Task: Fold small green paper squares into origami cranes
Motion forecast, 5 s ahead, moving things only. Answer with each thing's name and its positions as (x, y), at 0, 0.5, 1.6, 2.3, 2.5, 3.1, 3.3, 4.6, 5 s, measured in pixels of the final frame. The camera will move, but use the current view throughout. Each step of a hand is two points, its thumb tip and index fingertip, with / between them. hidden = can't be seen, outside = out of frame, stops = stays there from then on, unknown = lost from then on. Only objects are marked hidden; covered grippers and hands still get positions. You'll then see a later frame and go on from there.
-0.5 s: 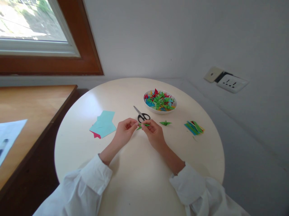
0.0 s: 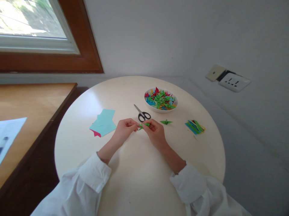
left hand: (139, 126)/(139, 127) (141, 125)/(139, 129) (143, 126)/(136, 126) (143, 123)/(137, 124) (143, 125)/(138, 124) (143, 125)/(138, 124) (143, 125)/(138, 124) (144, 129)/(140, 125) (142, 126)/(137, 125)
right hand: (143, 125)/(143, 126) (143, 124)/(145, 128) (143, 125)/(146, 129) (143, 124)/(147, 129) (144, 124)/(148, 129) (144, 124)/(148, 129) (143, 125)/(148, 129) (143, 125)/(145, 126) (144, 124)/(143, 124)

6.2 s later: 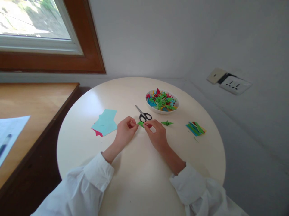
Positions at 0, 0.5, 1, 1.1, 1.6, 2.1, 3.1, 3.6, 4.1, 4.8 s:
left hand: (138, 125)/(135, 125) (136, 123)/(135, 123) (142, 125)/(142, 124) (142, 125)/(142, 124) (140, 125)/(141, 125) (140, 125)/(141, 125) (139, 125)/(140, 124) (139, 125)/(140, 124) (139, 125)/(140, 125) (141, 127)/(143, 125)

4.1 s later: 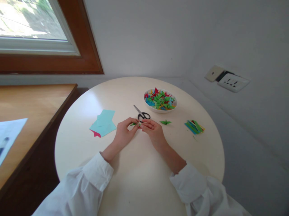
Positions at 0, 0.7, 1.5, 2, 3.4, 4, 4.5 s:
green paper origami crane: (135, 124) (136, 125) (139, 122) (140, 122) (141, 125) (141, 126) (140, 123)

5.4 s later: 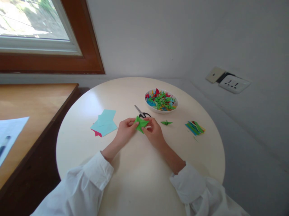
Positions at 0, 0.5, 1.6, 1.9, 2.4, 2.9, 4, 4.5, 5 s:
left hand: (140, 122)/(140, 122) (137, 120)/(138, 120) (136, 118)/(137, 118) (136, 120)/(138, 120) (138, 122)/(141, 122) (142, 125)/(141, 124) (139, 121)/(136, 120) (140, 123)/(137, 121) (142, 125)/(139, 121)
right hand: (142, 127)/(144, 120) (142, 126)/(144, 119) (145, 122)/(148, 113) (145, 121)/(147, 116) (144, 123)/(143, 120) (143, 125)/(146, 123) (142, 125)/(141, 122) (141, 127)/(142, 125) (143, 125)/(143, 124)

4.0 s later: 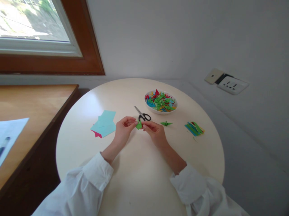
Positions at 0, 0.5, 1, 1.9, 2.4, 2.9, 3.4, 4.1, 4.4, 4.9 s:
left hand: (139, 122)/(136, 121) (140, 124)/(137, 122) (142, 126)/(139, 122) (142, 126)/(142, 123) (143, 127)/(142, 126) (145, 127)/(143, 126) (142, 125)/(141, 126) (143, 128)/(140, 124) (142, 125)/(140, 122) (140, 124)/(140, 121)
right hand: (142, 126)/(141, 123) (141, 128)/(141, 126) (143, 126)/(143, 124) (144, 124)/(143, 123) (143, 126)/(142, 125) (144, 124)/(145, 125) (144, 125)/(144, 126) (144, 123)/(145, 124) (146, 122)/(144, 124) (142, 126)/(143, 124)

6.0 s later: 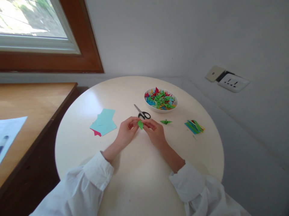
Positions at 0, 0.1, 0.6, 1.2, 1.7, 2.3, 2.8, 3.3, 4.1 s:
right hand: (142, 125)/(141, 123) (143, 125)/(141, 123) (143, 124)/(142, 122) (143, 124)/(146, 123) (144, 123)/(142, 119) (142, 125)/(142, 119) (143, 124)/(142, 122) (142, 124)/(143, 124) (143, 123)/(145, 127)

